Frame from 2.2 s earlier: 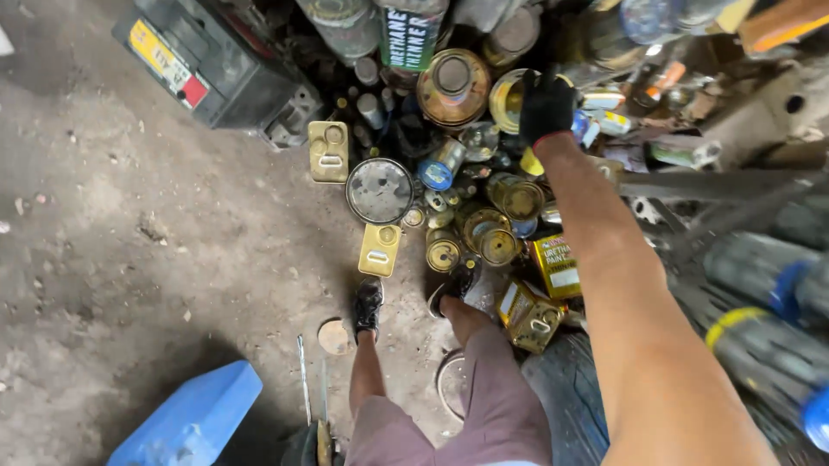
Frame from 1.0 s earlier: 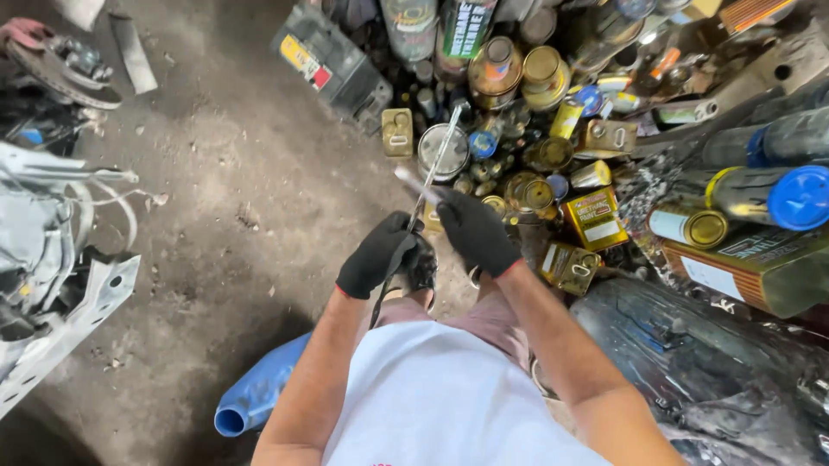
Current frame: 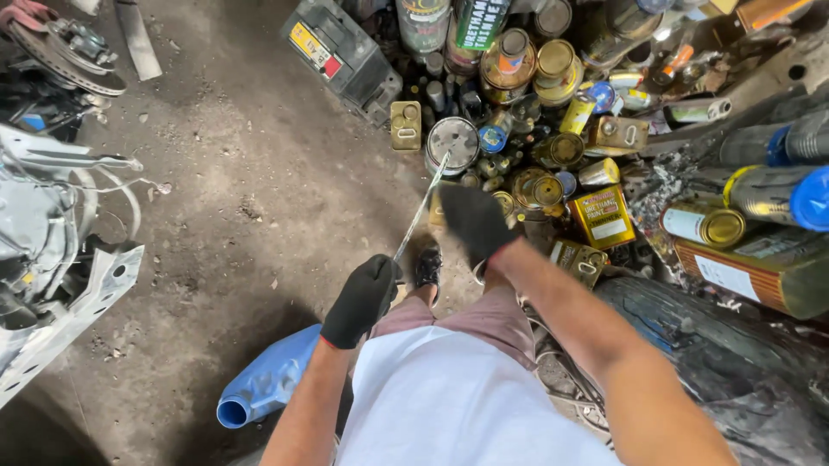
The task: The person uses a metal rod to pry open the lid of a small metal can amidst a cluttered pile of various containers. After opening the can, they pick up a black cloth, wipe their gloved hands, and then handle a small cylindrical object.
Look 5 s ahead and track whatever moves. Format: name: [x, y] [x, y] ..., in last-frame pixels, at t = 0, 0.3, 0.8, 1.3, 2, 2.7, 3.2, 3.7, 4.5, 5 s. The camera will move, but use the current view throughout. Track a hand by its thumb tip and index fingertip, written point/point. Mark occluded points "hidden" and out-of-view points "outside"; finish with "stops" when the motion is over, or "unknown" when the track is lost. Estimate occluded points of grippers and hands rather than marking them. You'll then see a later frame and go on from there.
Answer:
long paint-stained metal rod: [412, 227] [409, 226] [400, 217] [407, 228] [387, 222] [384, 229] [399, 217] [396, 213] [406, 206] [409, 211]
small wooden-handled knife: hidden hidden hidden [441, 155] [462, 153] [446, 165] [412, 199] [410, 199] [407, 198] [428, 163]
left hand: [393, 262]/[400, 276] [387, 265]/[394, 279] [377, 269]/[387, 282] [377, 282]/[383, 297] [358, 282]/[367, 288] [348, 276]/[343, 266] [371, 268]/[368, 259] [370, 264]/[368, 252] [385, 262]/[394, 265] [387, 262]/[387, 263]
right hand: [442, 198]/[440, 193] [443, 181]/[445, 174] [478, 154]/[480, 144] [448, 170]/[444, 151] [467, 169]/[463, 141] [460, 176]/[455, 153] [426, 213]/[422, 198] [455, 177]/[454, 175] [425, 200]/[426, 196] [436, 185]/[438, 179]

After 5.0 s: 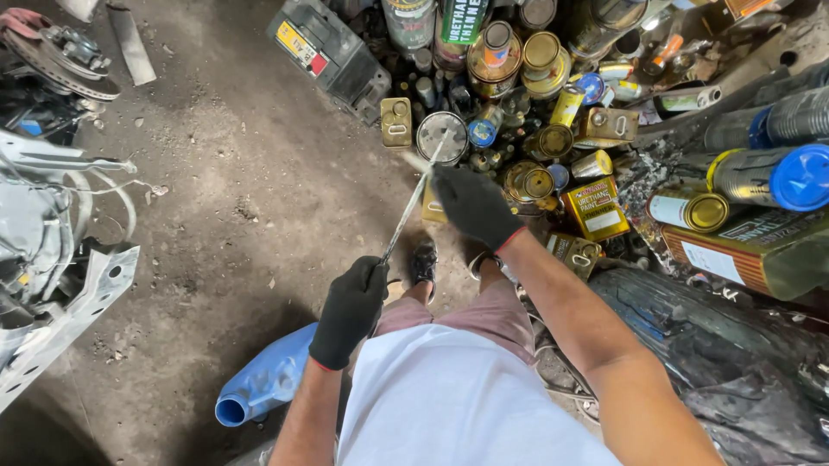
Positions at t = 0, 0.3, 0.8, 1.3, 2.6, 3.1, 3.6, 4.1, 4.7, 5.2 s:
long paint-stained metal rod: [405, 216] [406, 221] [403, 221] [404, 206] [419, 212] [415, 218] [414, 224] [415, 224] [414, 218] [416, 198]
small wooden-handled knife: [425, 167] [445, 156] [448, 154] [429, 159] [459, 225] [449, 183] [448, 170] hidden hidden [427, 188]
left hand: [384, 268]/[384, 268] [379, 275]/[386, 286] [376, 274]/[384, 283] [387, 267]/[388, 267] [395, 268]/[393, 268] [389, 273]/[395, 257] [390, 282]/[393, 264] [391, 283]/[395, 267] [392, 274]/[393, 259] [409, 208]/[418, 203]
right hand: [433, 189]/[435, 183] [446, 171]/[446, 167] [454, 170]/[450, 145] [438, 188]/[434, 148] [448, 172]/[439, 158] [451, 185]/[450, 158] [454, 180]/[451, 167] [451, 172]/[450, 164] [452, 163]/[448, 140] [433, 200]/[443, 143]

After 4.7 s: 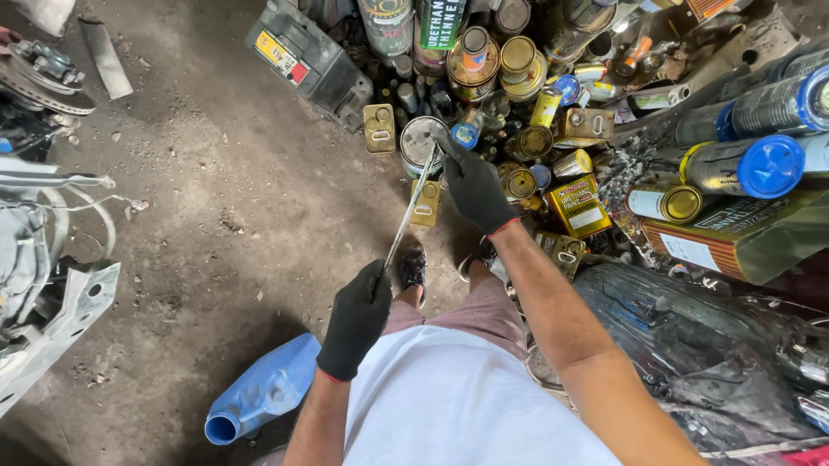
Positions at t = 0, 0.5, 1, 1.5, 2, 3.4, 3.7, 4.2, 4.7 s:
long paint-stained metal rod: [405, 219] [407, 198] [402, 191] [403, 186] [405, 186] [400, 178] [403, 179] [404, 184] [399, 231]
small wooden-handled knife: hidden [418, 189] [415, 201] [417, 197] hidden hidden hidden hidden [458, 234]
left hand: [385, 275]/[386, 259] [401, 209]/[410, 203] [403, 202]/[411, 196] [405, 197]/[403, 198] [403, 195]/[401, 202] [404, 193]/[406, 194] [403, 191]/[407, 200] [406, 193]/[406, 205] [411, 213]/[422, 219]
right hand: [442, 163]/[437, 140] [424, 200]/[433, 143] [421, 211]/[421, 146] [421, 207]/[428, 149] [418, 195]/[422, 150] [414, 196]/[410, 166] [417, 192]/[412, 169] [416, 202]/[409, 178] [425, 179]/[425, 183]

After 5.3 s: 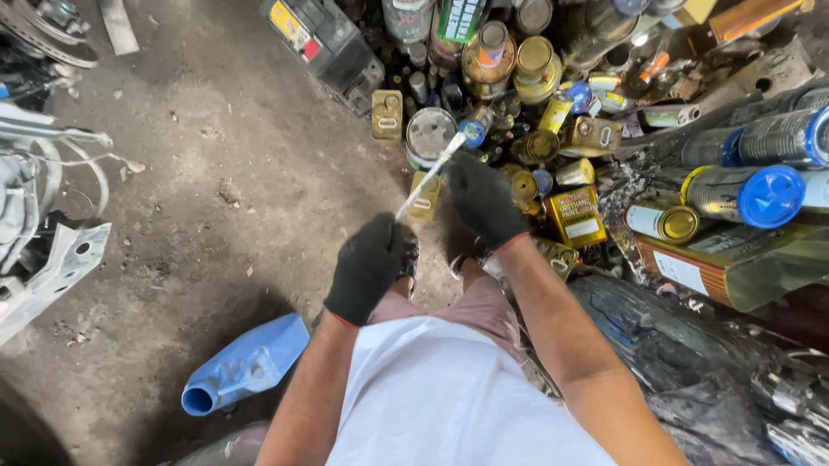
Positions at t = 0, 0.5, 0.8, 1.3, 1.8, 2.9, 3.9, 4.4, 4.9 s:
long paint-stained metal rod: [403, 212] [399, 210] [398, 210] [399, 214] [409, 222] [410, 214] [408, 203] [405, 173] [422, 191]
left hand: [398, 225]/[395, 229] [398, 226]/[395, 222] [397, 231]/[394, 221] [398, 232]/[394, 231] [403, 233]/[403, 234] [398, 239]/[395, 239] [398, 234]/[395, 240] [393, 218]/[401, 229] [406, 229]/[415, 244]
right hand: [445, 174]/[445, 168] [442, 176]/[441, 176] [447, 171]/[445, 171] [448, 173]/[446, 173] [461, 162]/[456, 163] [456, 159]/[455, 159] [433, 192]/[432, 188] [413, 185]/[413, 180] [437, 175]/[436, 175]

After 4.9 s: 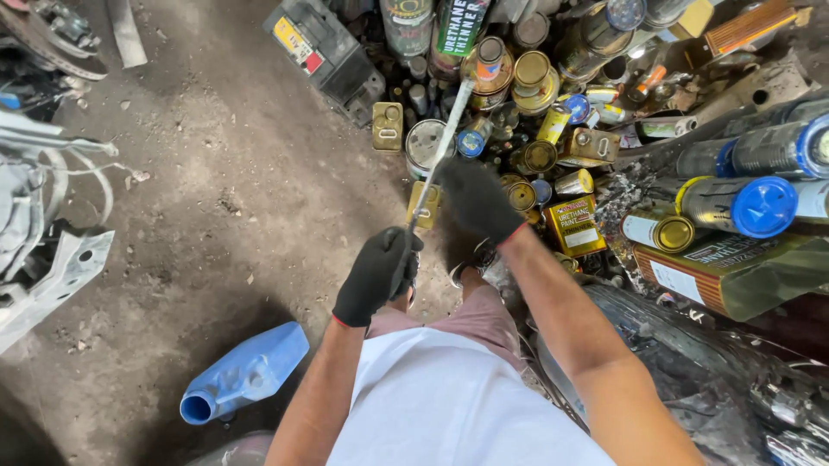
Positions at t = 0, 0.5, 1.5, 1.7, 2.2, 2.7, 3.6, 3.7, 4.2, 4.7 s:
long paint-stained metal rod: [424, 197] [397, 182] [433, 209] [418, 199] [426, 199] [439, 211] [441, 204] [440, 207] [447, 210] [456, 219]
small wooden-handled knife: [401, 191] [394, 199] hidden hidden hidden hidden [468, 153] [470, 150] hidden hidden
left hand: [408, 234]/[416, 249] [397, 219]/[411, 234] [414, 253]/[426, 269] [403, 244]/[416, 258] [405, 250]/[417, 264] [404, 269]/[416, 288] [401, 271]/[413, 292] [403, 273]/[415, 293] [410, 275]/[423, 297] [421, 275]/[430, 295]
right hand: [438, 182]/[438, 182] [406, 200]/[405, 199] [456, 164]/[457, 166] [431, 215]/[432, 214] [440, 185]/[437, 185] [473, 150]/[468, 149] [475, 168]/[475, 144] [477, 165]/[478, 144] [490, 152]/[487, 138] [499, 174]/[494, 169]

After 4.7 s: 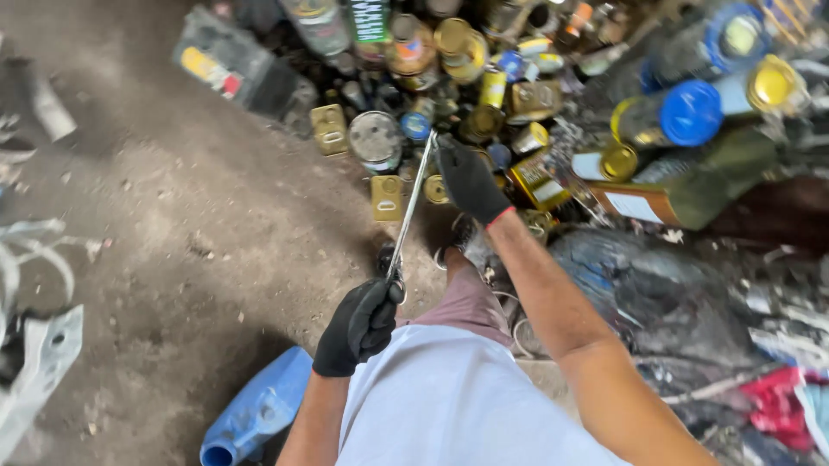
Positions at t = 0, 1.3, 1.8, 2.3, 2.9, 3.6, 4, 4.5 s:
long paint-stained metal rod: [408, 216] [514, 211] [515, 209] [512, 209] [505, 207] stops
left hand: [385, 281]/[398, 298] [488, 238]/[493, 250] [489, 235]/[494, 248] [486, 237]/[490, 249] [478, 229]/[474, 238] [487, 232]/[483, 239] [490, 234]/[485, 242] [475, 221]/[476, 236]
right hand: [448, 159]/[443, 155] [538, 191]/[533, 195] [534, 187]/[530, 191] [532, 191]/[529, 195] [535, 192]/[532, 195] [530, 184]/[526, 186] [532, 184]/[527, 188] [507, 207]/[504, 211]

